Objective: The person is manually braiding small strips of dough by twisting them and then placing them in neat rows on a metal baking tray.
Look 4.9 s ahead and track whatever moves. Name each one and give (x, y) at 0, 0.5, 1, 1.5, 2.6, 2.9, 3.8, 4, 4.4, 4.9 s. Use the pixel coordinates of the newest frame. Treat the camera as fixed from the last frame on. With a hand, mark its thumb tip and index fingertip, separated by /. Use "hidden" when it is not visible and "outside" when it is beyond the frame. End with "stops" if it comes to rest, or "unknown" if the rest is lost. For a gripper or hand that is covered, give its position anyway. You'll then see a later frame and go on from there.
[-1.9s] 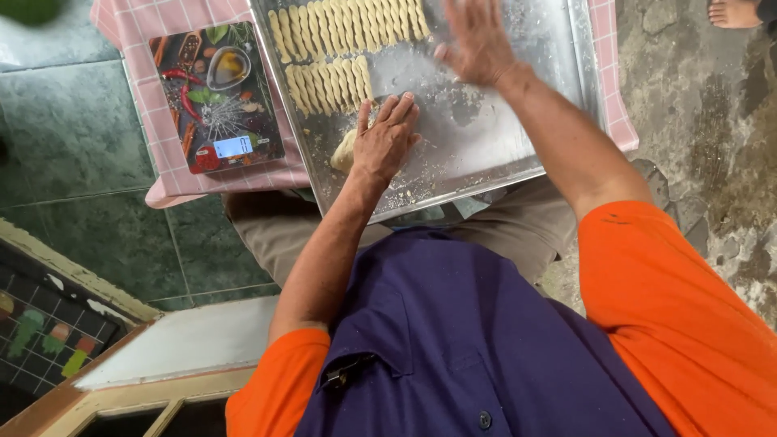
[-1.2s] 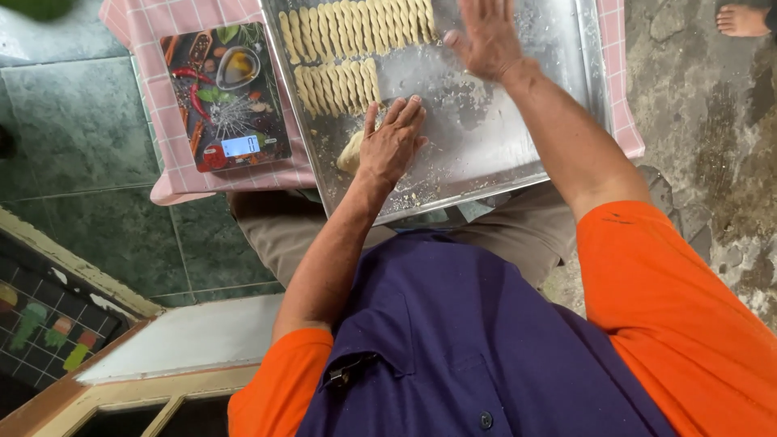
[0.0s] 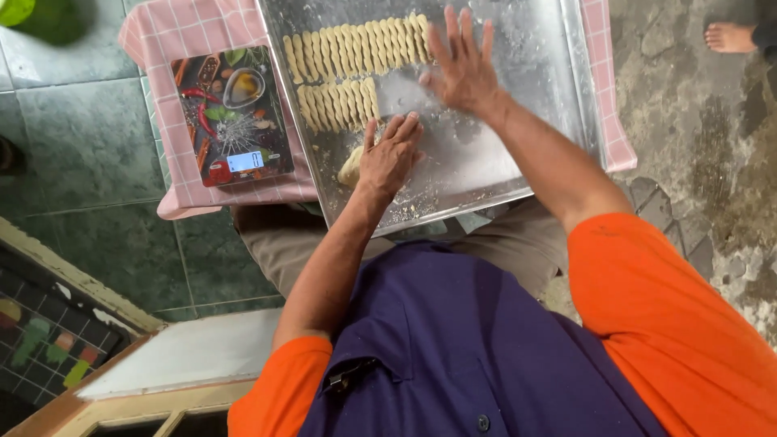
thin dough strip: hidden (491, 118) (474, 87) (467, 92) (498, 114) (507, 121) (484, 126) hidden hidden hidden
right hand: (419, 75)/(430, 23) (411, 106)/(401, 71) (447, 43)/outside (449, 49)/(458, 5) (442, 89)/(449, 39) (439, 64)/(452, 15) (490, 126)/(487, 108) (442, 115)/(450, 68) (445, 82)/(454, 35) (440, 94)/(446, 41)

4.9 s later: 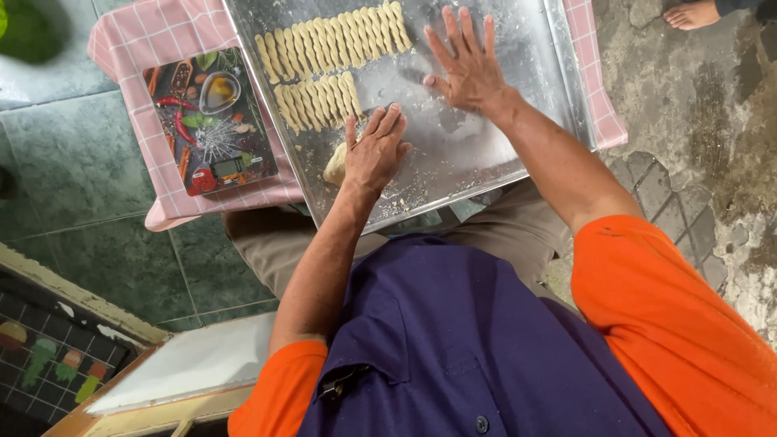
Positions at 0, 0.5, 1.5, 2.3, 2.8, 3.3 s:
thin dough strip: hidden hidden (471, 82) (461, 89) (449, 99) hidden
right hand: (423, 81)/(425, 26) (426, 131)/(425, 81) (459, 33)/outside (450, 48)/(457, 1) (443, 118)/(452, 69) (418, 63)/(428, 13)

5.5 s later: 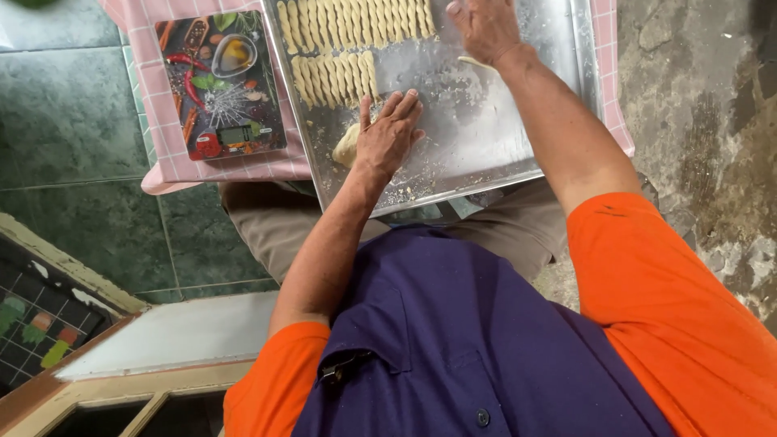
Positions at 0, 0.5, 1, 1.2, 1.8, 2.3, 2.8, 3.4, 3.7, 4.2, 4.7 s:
thin dough strip: hidden hidden hidden (459, 71) (485, 64) (469, 83) (450, 87) (439, 94) (434, 110) (432, 113) (427, 118)
left hand: (422, 132)/(421, 102) (420, 133)/(420, 103) (421, 131)/(420, 102) (421, 131)/(421, 102) (424, 128)/(422, 106) (437, 86)/(433, 56) (438, 99)/(448, 97) (423, 103)/(434, 102) (418, 110)/(428, 115) (413, 125)/(415, 115) (411, 128)/(414, 120)

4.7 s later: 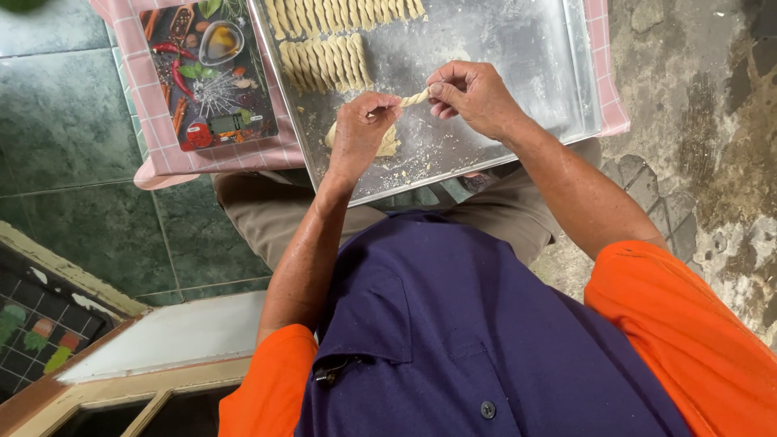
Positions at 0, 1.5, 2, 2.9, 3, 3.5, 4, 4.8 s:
thin dough strip: (415, 98) (370, 51) stops
left hand: (399, 110)/(402, 102) (377, 89)/(380, 99) (370, 96)/(376, 95) (383, 103)/(375, 95) (384, 103)/(374, 96) (371, 105)/(375, 91) (381, 105)/(374, 91) (366, 110)/(370, 86)
right hand: (430, 89)/(427, 89) (371, 31)/(370, 39) (361, 37)/(366, 43) (382, 95)/(378, 79) (380, 97)/(377, 79) (399, 91)/(380, 80) (394, 98)/(378, 82) (377, 90)/(384, 81)

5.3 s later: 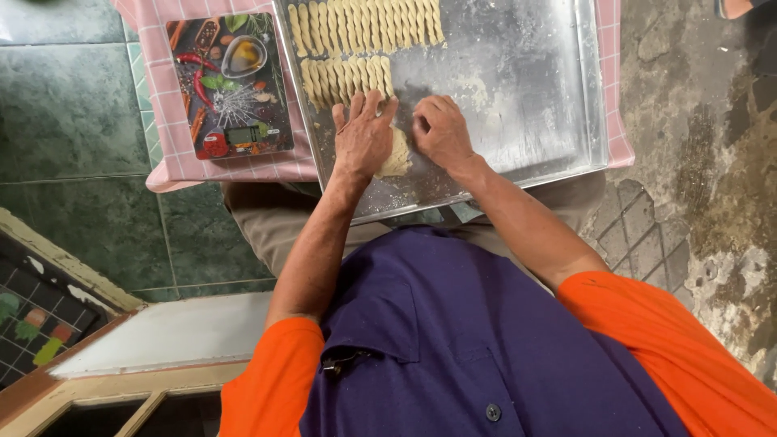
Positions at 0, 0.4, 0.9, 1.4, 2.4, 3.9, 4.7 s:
left hand: (384, 125)/(392, 101) (377, 130)/(385, 111) (380, 123)/(386, 102) (365, 125)/(386, 99) (357, 120)/(388, 91) (386, 143)/(397, 127) (390, 169)/(393, 140)
right hand: (414, 116)/(416, 116) (418, 109)/(404, 96) (398, 103)/(398, 94) (385, 91)/(397, 106) (404, 109)/(399, 98) (429, 133)/(422, 136) (405, 156)/(401, 149)

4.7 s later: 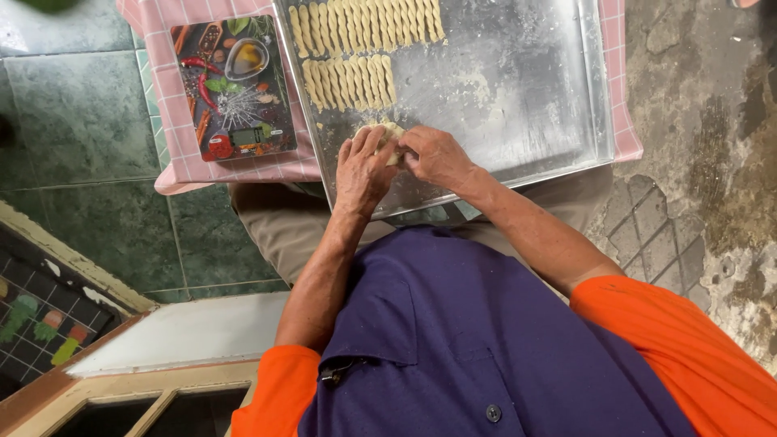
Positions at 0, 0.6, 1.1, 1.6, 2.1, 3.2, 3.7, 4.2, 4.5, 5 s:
small dough piece: hidden (411, 170) (418, 147) (416, 153) (269, 104) (251, 98) stops
tiny dough scrap: hidden hidden hidden hidden (441, 141) (435, 142) (436, 142) (440, 140) (411, 153) (407, 161)
left hand: (393, 169)/(395, 139) (399, 164)/(395, 138) (418, 156)/(418, 144) (418, 153)/(422, 144) (257, 105)/(263, 104) (186, 111)/(193, 100) (207, 93)/(212, 83) (238, 100)/(238, 91) (404, 166)/(398, 147) (406, 169)/(408, 157)
right hand: (407, 155)/(403, 148) (420, 177)/(418, 170) (418, 147)/(416, 142) (418, 149)/(421, 140) (437, 135)/(439, 133) (438, 130)/(436, 131) (437, 130)/(435, 130) (441, 146)/(443, 138) (408, 163)/(409, 160) (405, 166)/(406, 159)

